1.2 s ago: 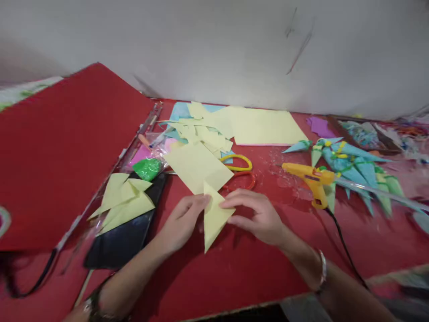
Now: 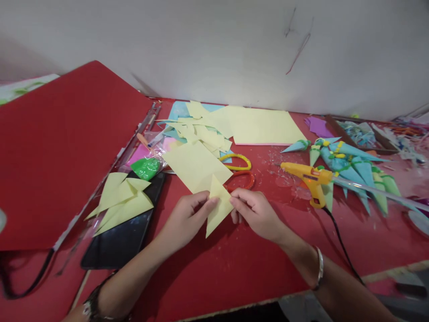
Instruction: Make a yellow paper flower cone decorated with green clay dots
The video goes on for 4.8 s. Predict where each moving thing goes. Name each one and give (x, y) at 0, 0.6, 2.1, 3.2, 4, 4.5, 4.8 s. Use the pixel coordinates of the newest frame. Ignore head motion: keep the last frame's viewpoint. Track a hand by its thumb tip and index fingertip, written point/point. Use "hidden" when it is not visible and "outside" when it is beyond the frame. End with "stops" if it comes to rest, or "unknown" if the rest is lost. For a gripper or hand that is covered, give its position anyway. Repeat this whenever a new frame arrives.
left hand: (219, 199)/(218, 215) (216, 196)/(212, 213) (226, 206)/(222, 222) (215, 205)/(216, 210) (219, 205)/(217, 216) (211, 198)/(209, 212) (210, 198)/(208, 212)
right hand: (230, 201)/(232, 214) (229, 211)/(219, 208) (227, 203)/(223, 198) (229, 195)/(238, 210) (223, 205)/(230, 223) (222, 209)/(229, 222) (223, 206)/(232, 219)

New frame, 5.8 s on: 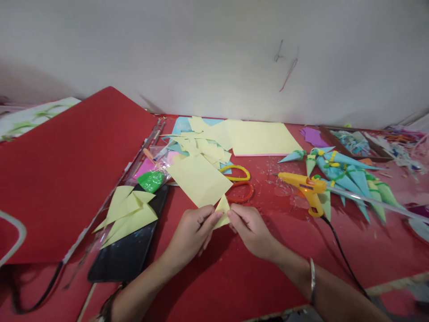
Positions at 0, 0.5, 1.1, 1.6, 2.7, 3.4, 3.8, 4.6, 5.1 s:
small folded yellow paper triangle: (223, 213) (227, 206) (249, 173) stops
yellow paper sheet: (199, 180) (199, 180) (199, 179) (204, 176) (241, 253) (238, 247) (237, 247) stops
left hand: (220, 212)/(211, 232) (218, 214)/(213, 234) (210, 208)/(212, 195) (197, 202)/(202, 199) (219, 265)/(225, 221) (236, 274)/(227, 221) (236, 274)/(228, 222) (238, 283)/(225, 224) (235, 284)/(228, 237)
right hand: (227, 212)/(238, 228) (233, 206)/(237, 224) (247, 185)/(237, 183) (234, 204)/(230, 181) (262, 265)/(257, 276) (228, 240)/(238, 238) (229, 233)/(238, 236) (229, 229)/(237, 234) (230, 226)/(239, 232)

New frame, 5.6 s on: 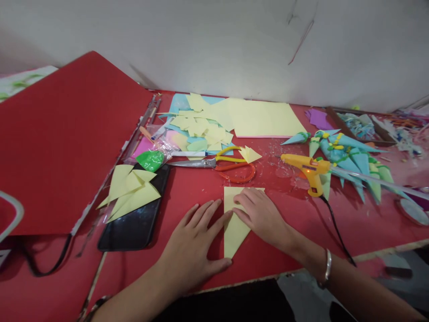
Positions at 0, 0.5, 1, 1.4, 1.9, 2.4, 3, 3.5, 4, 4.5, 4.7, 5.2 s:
yellow paper sheet: (238, 219) (241, 215) (240, 216) (237, 216) (236, 219) (223, 252) (233, 238) (230, 223) stops
right hand: (234, 207)/(236, 207) (249, 276)/(235, 259) (273, 222)/(264, 211) (263, 218)/(256, 200) (250, 221)/(241, 203) (250, 243)/(233, 241) (250, 236)/(237, 236) (239, 233)/(244, 237) (240, 224)/(244, 229) (239, 224)/(242, 227) (240, 222)/(242, 227) (234, 247)/(217, 246)

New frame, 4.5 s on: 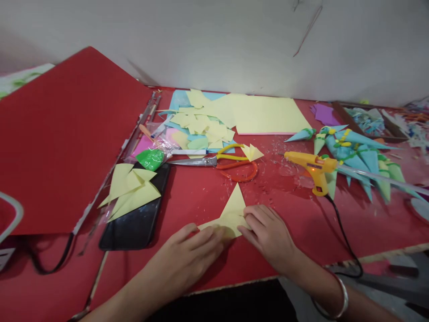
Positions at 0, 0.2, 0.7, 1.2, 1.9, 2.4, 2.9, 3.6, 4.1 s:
left hand: (214, 250)/(233, 239) (202, 267)/(220, 247) (190, 260)/(214, 247) (192, 261)/(210, 251) (191, 253)/(210, 249) (217, 226)/(222, 218) (224, 225)/(222, 202) (224, 224)/(227, 204) (225, 233)/(237, 218)
right hand: (241, 224)/(243, 226) (242, 222)/(243, 227) (236, 247)/(218, 245) (279, 236)/(250, 232) (238, 225)/(230, 232) (248, 200)/(236, 213) (242, 197)/(236, 196) (251, 203)/(243, 205) (249, 213)/(243, 203)

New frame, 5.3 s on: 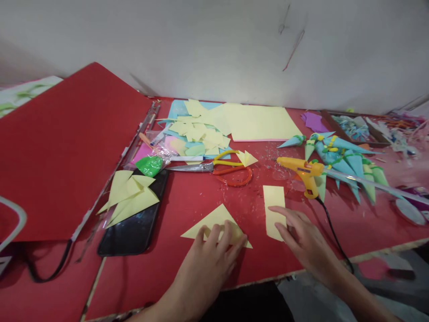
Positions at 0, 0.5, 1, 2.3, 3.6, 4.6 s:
yellow paper sheet: (219, 228) (215, 230) (216, 226) (226, 221) stops
yellow paper strip: (275, 211) (214, 179) (188, 132) (193, 130) stops
left hand: (233, 257)/(244, 235) (208, 183)/(199, 198) (188, 144)/(179, 125) (210, 234)/(212, 234) (193, 229)/(221, 220) (194, 225)/(218, 217)
right hand: (277, 224)/(267, 211) (230, 233)/(232, 197) (235, 230)/(223, 202) (244, 227)/(246, 240) (240, 210)/(245, 221) (214, 246)/(202, 240)

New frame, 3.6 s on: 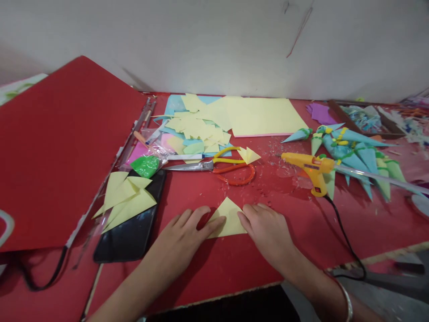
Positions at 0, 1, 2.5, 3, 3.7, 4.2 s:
yellow paper sheet: (228, 220) (228, 219) (231, 217) (230, 207) (217, 188) (217, 185)
left hand: (193, 231)/(222, 221) (195, 227)/(219, 218) (195, 229)/(219, 208) (212, 212)/(226, 196) (199, 204)/(188, 212) (216, 199)/(212, 212)
right hand: (242, 210)/(248, 222) (215, 249)/(202, 242) (248, 236)/(247, 203) (236, 225)/(225, 205) (242, 193)/(254, 203) (237, 192)/(240, 184)

